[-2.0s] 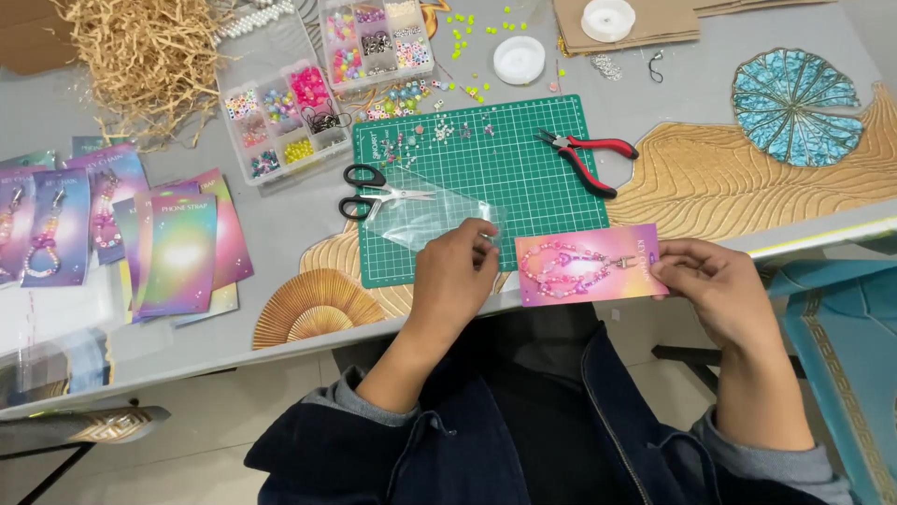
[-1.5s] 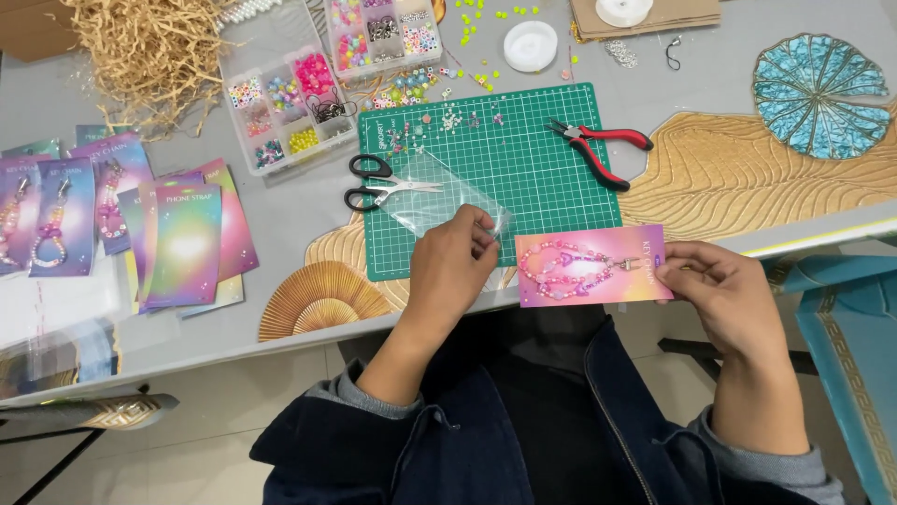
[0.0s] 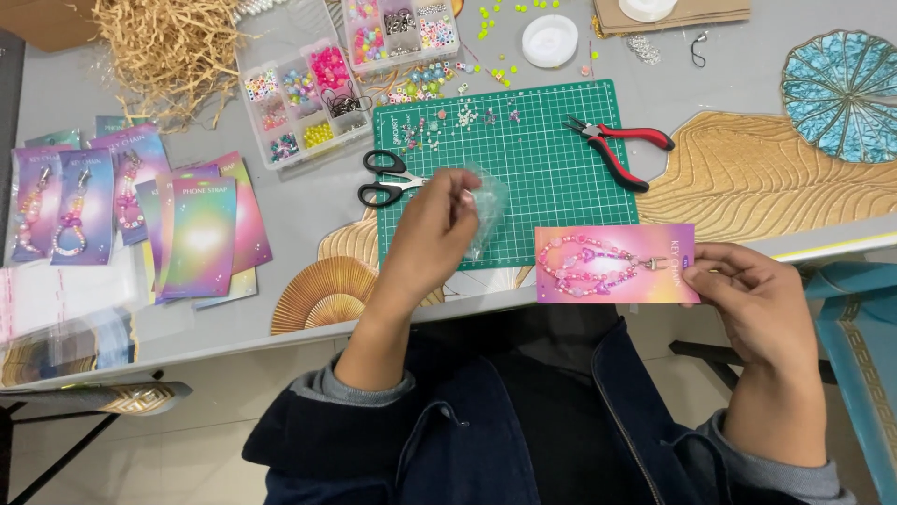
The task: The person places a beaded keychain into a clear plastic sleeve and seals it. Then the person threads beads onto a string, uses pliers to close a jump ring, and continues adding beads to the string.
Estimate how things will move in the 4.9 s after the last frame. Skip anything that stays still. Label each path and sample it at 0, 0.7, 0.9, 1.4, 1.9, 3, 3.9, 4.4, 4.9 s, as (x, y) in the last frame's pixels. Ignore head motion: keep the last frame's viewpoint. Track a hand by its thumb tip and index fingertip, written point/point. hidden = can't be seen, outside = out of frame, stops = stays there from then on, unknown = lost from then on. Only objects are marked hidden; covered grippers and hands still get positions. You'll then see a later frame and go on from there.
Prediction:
pink card with beaded keychain: (617, 264) (612, 274) (602, 276) (585, 265) (581, 267) (572, 255) stops
clear plastic sleeve: (476, 217) (465, 177) (464, 173) (457, 183) (455, 180) (441, 193) (443, 191) (443, 188) (442, 182)
left hand: (469, 202)/(480, 193) (516, 225)/(525, 221) (517, 222)/(525, 218) (524, 228)/(531, 217) (511, 217)/(524, 210) (512, 243)/(523, 211) (508, 243)/(531, 212) (516, 239)/(527, 203) (509, 219)/(519, 202)
right hand: (688, 276)/(684, 252) (684, 287)/(681, 263) (673, 289)/(672, 264) (652, 280)/(656, 259) (647, 282)/(647, 260) (629, 274)/(633, 255) stops

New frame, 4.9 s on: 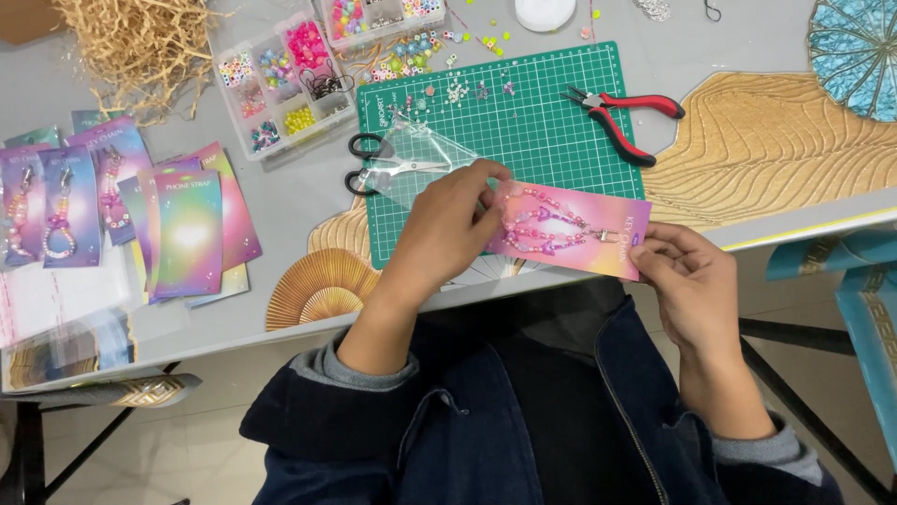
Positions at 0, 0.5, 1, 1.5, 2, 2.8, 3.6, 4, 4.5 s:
pink card with beaded keychain: (572, 230) (568, 230) (560, 231) (555, 229) (552, 230) (552, 227) (506, 220) (503, 220) (470, 216)
clear plastic sleeve: (425, 168) (420, 179) (419, 201) (424, 209) (425, 211) (433, 215) (489, 217) (499, 219) (470, 216)
left hand: (499, 205)/(509, 185) (487, 212)/(506, 190) (494, 217)/(505, 181) (490, 223)/(503, 208) (493, 216)/(497, 217) (508, 234)/(514, 182) (569, 249)/(574, 196) (587, 247)/(587, 201) (542, 219)/(552, 159)
right hand: (633, 253)/(637, 230) (629, 252)/(634, 228) (620, 250)/(625, 229) (615, 249)/(619, 226) (611, 249)/(614, 226) (613, 245)/(616, 222) (581, 237)/(587, 211) (585, 235)/(592, 213) (579, 253)/(572, 204)

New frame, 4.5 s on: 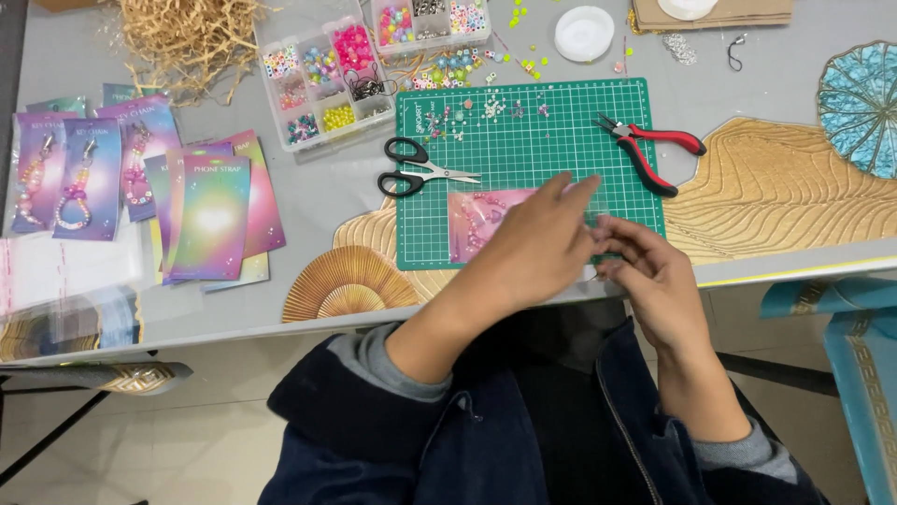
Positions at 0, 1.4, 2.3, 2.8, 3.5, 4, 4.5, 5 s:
pink card with beaded keychain: (505, 224) (507, 208) (515, 193) (514, 192) stops
clear plastic sleeve: (505, 224) (506, 199) (514, 185) stops
left hand: (581, 233)/(593, 177) (471, 128)/(485, 102) (468, 122)/(471, 89) (467, 118)/(469, 85) (487, 119)/(504, 93) (491, 121)/(499, 92) (491, 128)/(492, 104) (495, 126)/(502, 115)
right hand: (605, 270)/(601, 223) (527, 147)/(511, 103) (536, 119)/(525, 85) (536, 113)/(528, 85) (508, 124)/(508, 121) (498, 134)/(499, 128) (504, 135)/(503, 135) (529, 101)/(523, 101)

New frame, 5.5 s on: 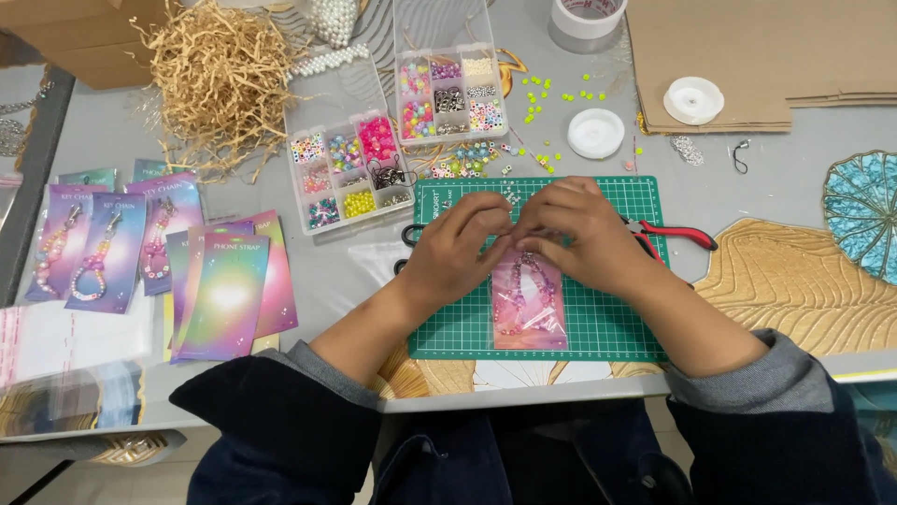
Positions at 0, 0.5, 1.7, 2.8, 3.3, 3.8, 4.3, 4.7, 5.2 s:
pink card with beaded keychain: (528, 289) (539, 295) (532, 295) (530, 276) (531, 276) (532, 275) (531, 268) (537, 262) (542, 228)
clear plastic sleeve: (528, 286) (539, 292) (532, 289) (529, 274) (531, 275) (532, 275) (531, 268) (537, 262) (542, 228)
left hand: (512, 228)/(508, 224) (503, 224)/(510, 210) (492, 217)/(496, 186) (497, 224)/(511, 209) (500, 229)/(501, 209) (497, 225)/(495, 217) (485, 219)/(492, 195) (485, 211)/(487, 182) (509, 244)/(514, 190)
right hand: (517, 241)/(519, 234) (539, 249)/(545, 254) (585, 208)/(601, 167) (549, 228)/(545, 197) (551, 227)/(549, 200) (557, 219)/(560, 208) (556, 211)/(551, 197) (561, 204)/(549, 197) (580, 182)/(566, 169)

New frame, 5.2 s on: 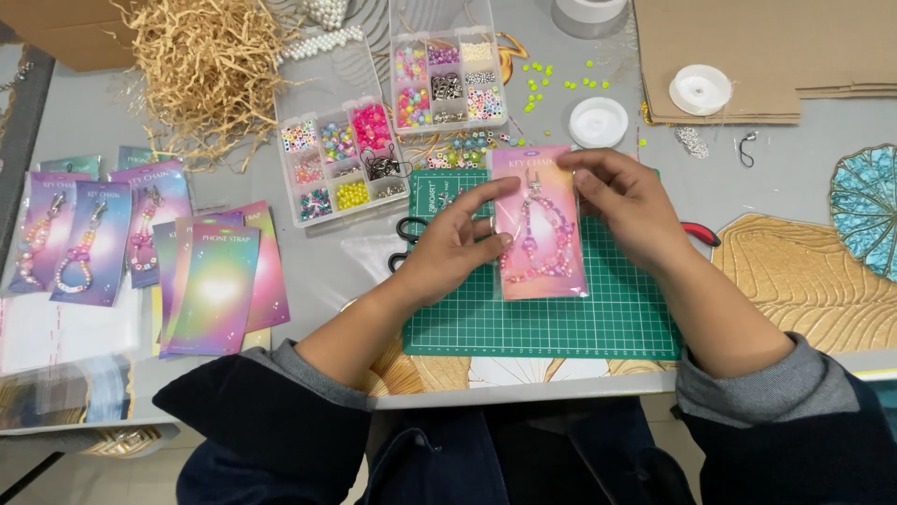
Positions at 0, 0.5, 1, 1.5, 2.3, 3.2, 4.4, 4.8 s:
pink card with beaded keychain: (538, 223) (524, 199) (589, 196) (813, 250) (786, 246) stops
clear plastic sleeve: (538, 223) (524, 199) (589, 196) (813, 250) (786, 246) stops
black-handled scissors: (408, 241) (408, 241) (408, 241) (408, 241) (408, 241) (408, 241) (408, 241) (460, 222)
left hand: (504, 239)/(510, 183) (507, 245)/(492, 163) (557, 273)/(532, 156) (511, 347)/(532, 285) (457, 351)/(465, 327) (420, 373)/(422, 360) (438, 245)/(444, 229) (436, 226)/(454, 205)
right hand: (578, 175)/(564, 161) (555, 234)/(541, 168) (625, 238)/(611, 167) (847, 288)/(848, 226) (705, 340)/(711, 322) (518, 316)/(522, 312) (520, 212)/(509, 221) (516, 259)/(510, 269)

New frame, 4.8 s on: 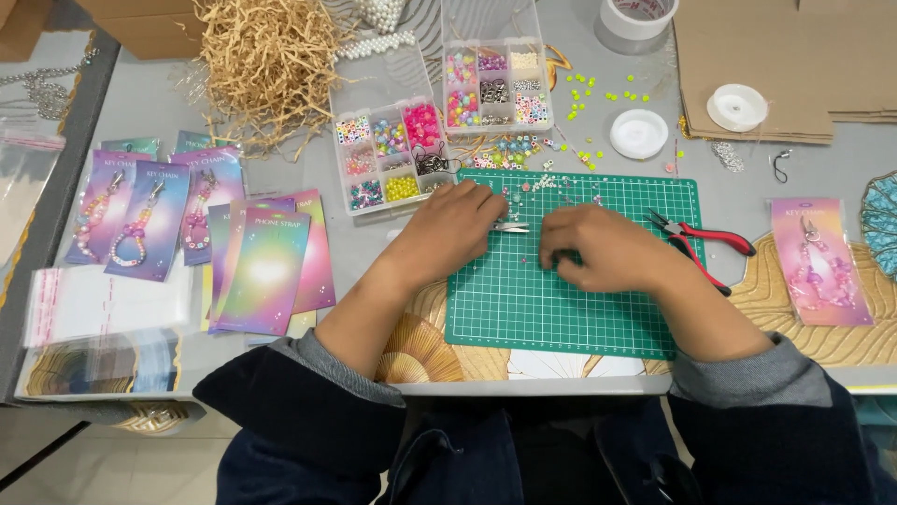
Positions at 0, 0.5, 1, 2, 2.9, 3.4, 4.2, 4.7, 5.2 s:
black-handled scissors: (498, 226) (476, 195) (450, 223) (375, 241) stops
left hand: (480, 226)/(498, 208) (470, 207)/(476, 188) (421, 237)/(436, 223) (447, 243)/(456, 220) (461, 253)/(466, 218) (465, 254)/(473, 214) (473, 256)/(479, 214) stops
right hand: (558, 261)/(551, 271) (500, 283)/(496, 287) (508, 230)/(499, 235) (536, 245)/(544, 243) (525, 221)/(531, 224) (709, 164)/(709, 166) (741, 148)/(742, 145) (754, 143)/(757, 134) (751, 199)/(758, 201)

